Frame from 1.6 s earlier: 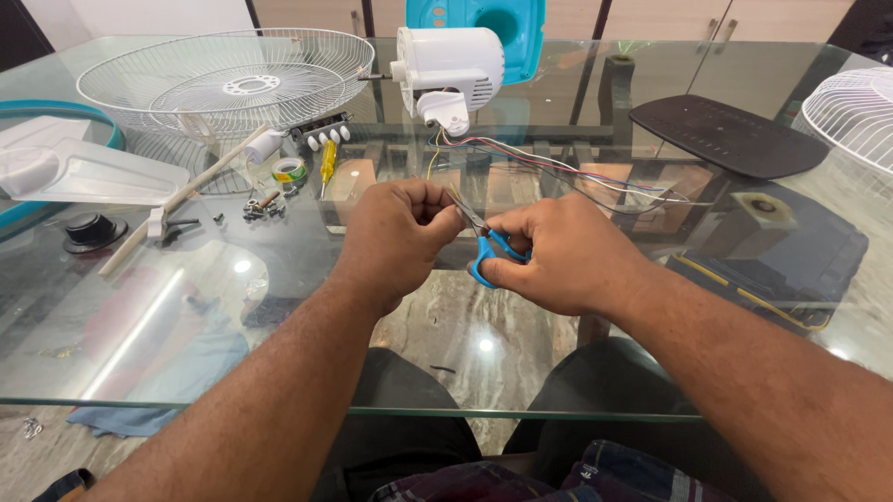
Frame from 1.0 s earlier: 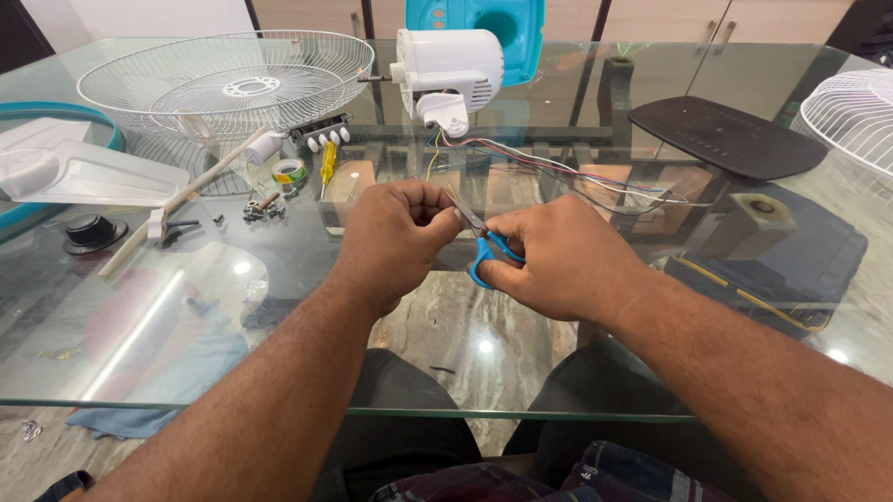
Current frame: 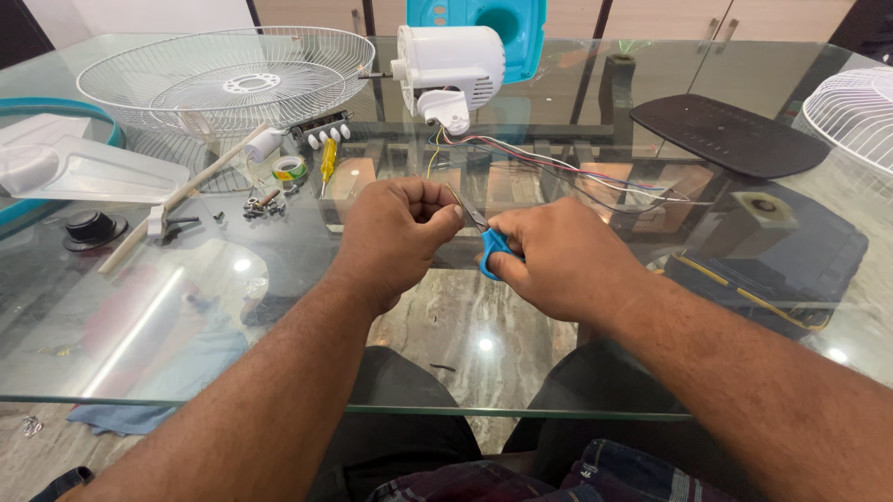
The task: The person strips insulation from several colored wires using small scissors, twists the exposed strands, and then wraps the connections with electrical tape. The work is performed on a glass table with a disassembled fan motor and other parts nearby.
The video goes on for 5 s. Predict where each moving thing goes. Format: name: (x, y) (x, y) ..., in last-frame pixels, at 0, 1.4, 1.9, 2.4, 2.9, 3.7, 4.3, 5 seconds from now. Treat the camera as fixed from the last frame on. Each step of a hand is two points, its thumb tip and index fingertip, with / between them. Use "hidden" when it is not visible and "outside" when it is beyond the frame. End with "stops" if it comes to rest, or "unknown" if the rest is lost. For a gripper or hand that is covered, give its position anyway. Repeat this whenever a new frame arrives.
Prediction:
right hand: (484, 262)/(492, 249) (480, 268)/(506, 265) (481, 269)/(507, 263) (481, 264)/(504, 256) (481, 265)/(491, 250) (483, 258)/(491, 246) (486, 265)/(483, 237) (485, 261)/(500, 259)

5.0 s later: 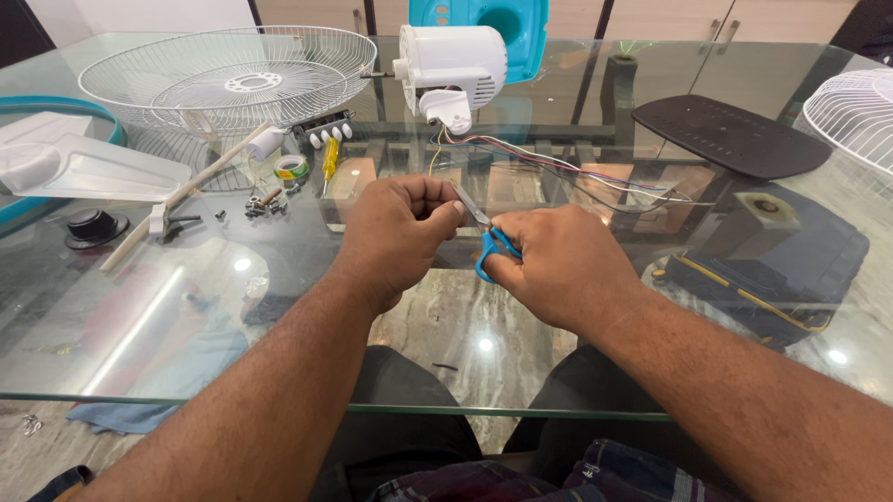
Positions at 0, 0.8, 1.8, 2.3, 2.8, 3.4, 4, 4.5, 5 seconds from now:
small blue-handled scissors: (490, 230) (532, 229) (536, 211) (535, 241) (522, 240) stops
yellow motor wire: (433, 163) (432, 163) (415, 173) (419, 174) (422, 173) (429, 175) stops
left hand: (460, 208)/(463, 211) (459, 212)/(462, 205) (484, 228)/(475, 231) (480, 229)/(473, 229) (479, 229)/(476, 232) (483, 232)/(474, 239) (486, 244)/(482, 247) (470, 220)/(466, 224) (462, 221)/(465, 222)
right hand: (486, 260)/(501, 258) (531, 253)/(548, 219) (519, 234)/(542, 195) (546, 261)/(555, 243) (526, 240)/(528, 222) (517, 224)/(521, 231) (499, 237)/(514, 231) (528, 224)/(548, 213) (526, 260)/(528, 243)

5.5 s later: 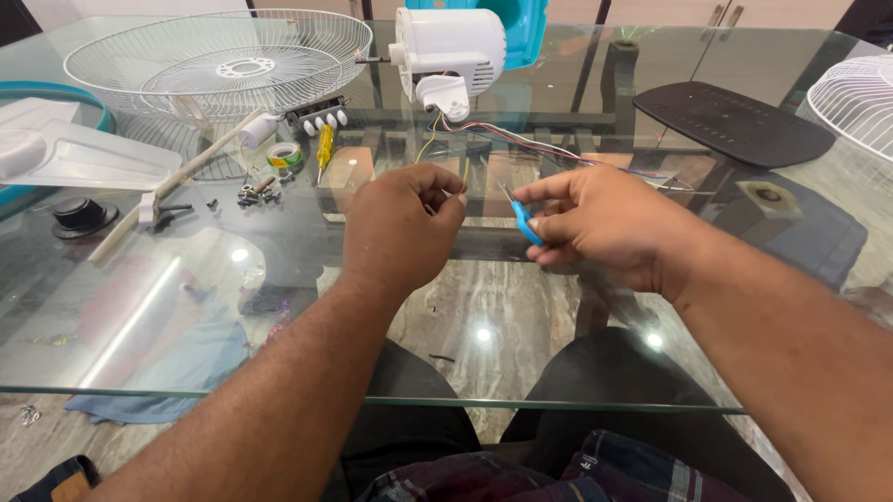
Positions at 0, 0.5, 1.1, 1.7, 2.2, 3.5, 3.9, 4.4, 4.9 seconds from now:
small blue-handled scissors: (519, 213) (509, 198) (476, 227) (480, 221) (482, 220) (499, 222) (554, 226) (552, 235) (539, 238)
left hand: (458, 202)/(455, 192) (458, 193)/(456, 193) (463, 199)/(466, 194) (460, 210)/(459, 199) (460, 208)/(459, 198) (460, 210)/(458, 194) (448, 203)/(456, 202) (471, 221)/(467, 212) (476, 227)/(473, 223)
right hand: (529, 224)/(515, 204) (500, 217)/(502, 207) (466, 252)/(472, 231) (478, 256)/(478, 233) (481, 256)/(475, 229) (497, 248)/(498, 212) (560, 247)/(573, 224) (572, 251)/(565, 236) (569, 252)/(570, 246)

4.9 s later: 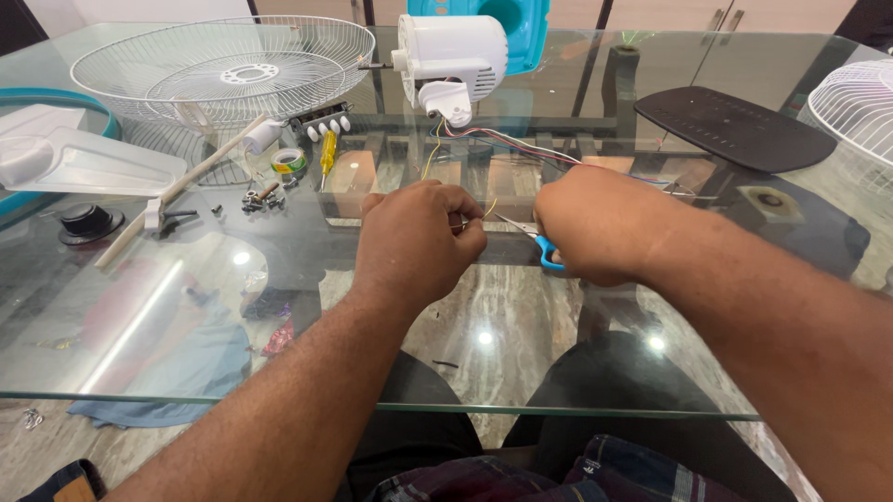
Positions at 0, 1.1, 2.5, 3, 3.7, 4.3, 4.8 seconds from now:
small blue-handled scissors: (540, 241) (532, 240) (532, 240) (526, 243) (491, 228) (504, 211) (493, 228)
left hand: (477, 230)/(473, 226) (491, 231)/(478, 235) (472, 219)/(462, 223) (468, 216)/(461, 217) (461, 201)/(457, 194) (462, 202)/(461, 194) (467, 202)/(467, 199)
right hand: (569, 256)/(571, 249) (510, 233)/(520, 230) (528, 235)/(532, 225) (540, 262)/(541, 229) (496, 245)/(475, 238) (500, 247)/(508, 205) (496, 263)/(507, 232)

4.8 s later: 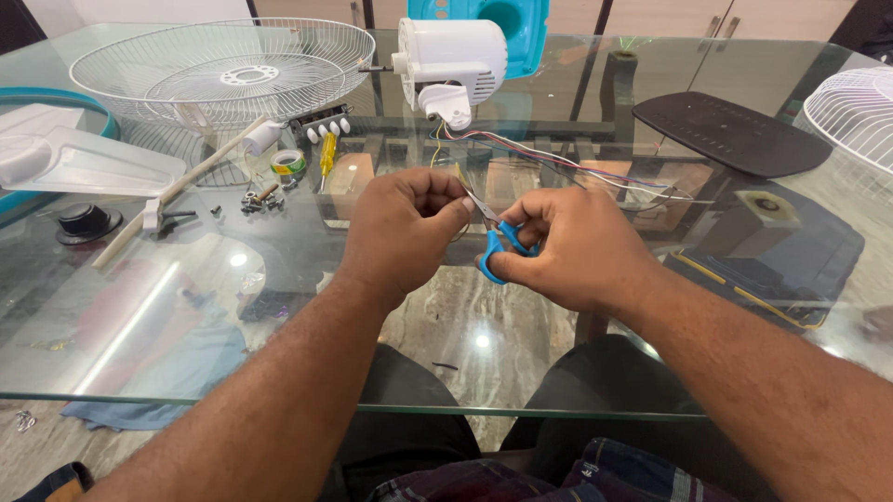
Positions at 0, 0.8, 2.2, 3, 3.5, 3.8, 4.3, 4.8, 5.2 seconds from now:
right hand: (498, 267)/(509, 237) (492, 269)/(507, 231) (494, 262)/(509, 233) (494, 264)/(512, 237) (505, 249)/(520, 227) (496, 261)/(509, 227) (489, 259)/(512, 231) stops

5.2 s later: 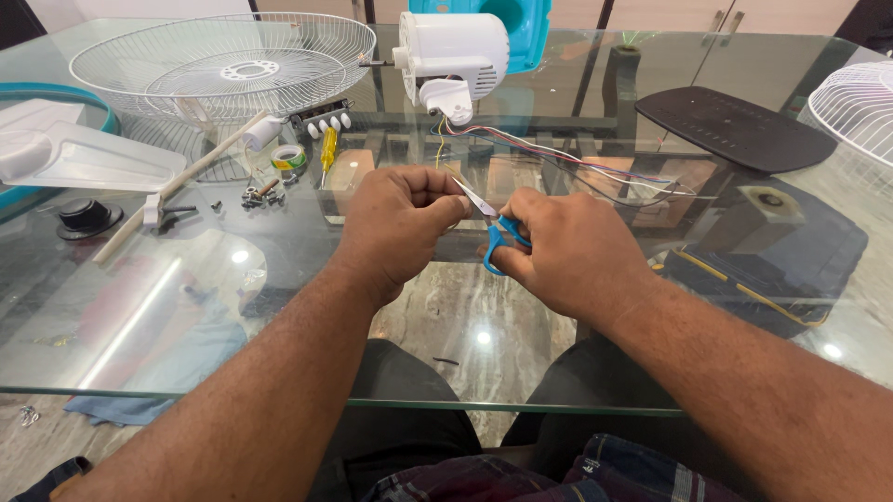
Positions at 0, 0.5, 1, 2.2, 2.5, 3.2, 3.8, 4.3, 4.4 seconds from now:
small blue-handled scissors: (495, 224) (491, 223) (487, 221) (481, 224) (480, 225) (489, 223) (568, 209) (561, 231) (561, 232)
left hand: (465, 206)/(469, 200) (466, 203)/(470, 198) (462, 192)/(469, 194) (435, 163)/(453, 198) (438, 162)/(456, 200) (442, 158)/(458, 196) (468, 197)/(468, 208) (472, 219)/(468, 218) (475, 222)/(469, 220)
right hand: (489, 258)/(517, 232) (484, 256)/(510, 224) (482, 252)/(511, 225) (473, 262)/(509, 235) (473, 257)/(510, 234) (486, 247)/(505, 224) (577, 228)/(578, 202) (580, 244)/(575, 230) (582, 246)/(577, 235)

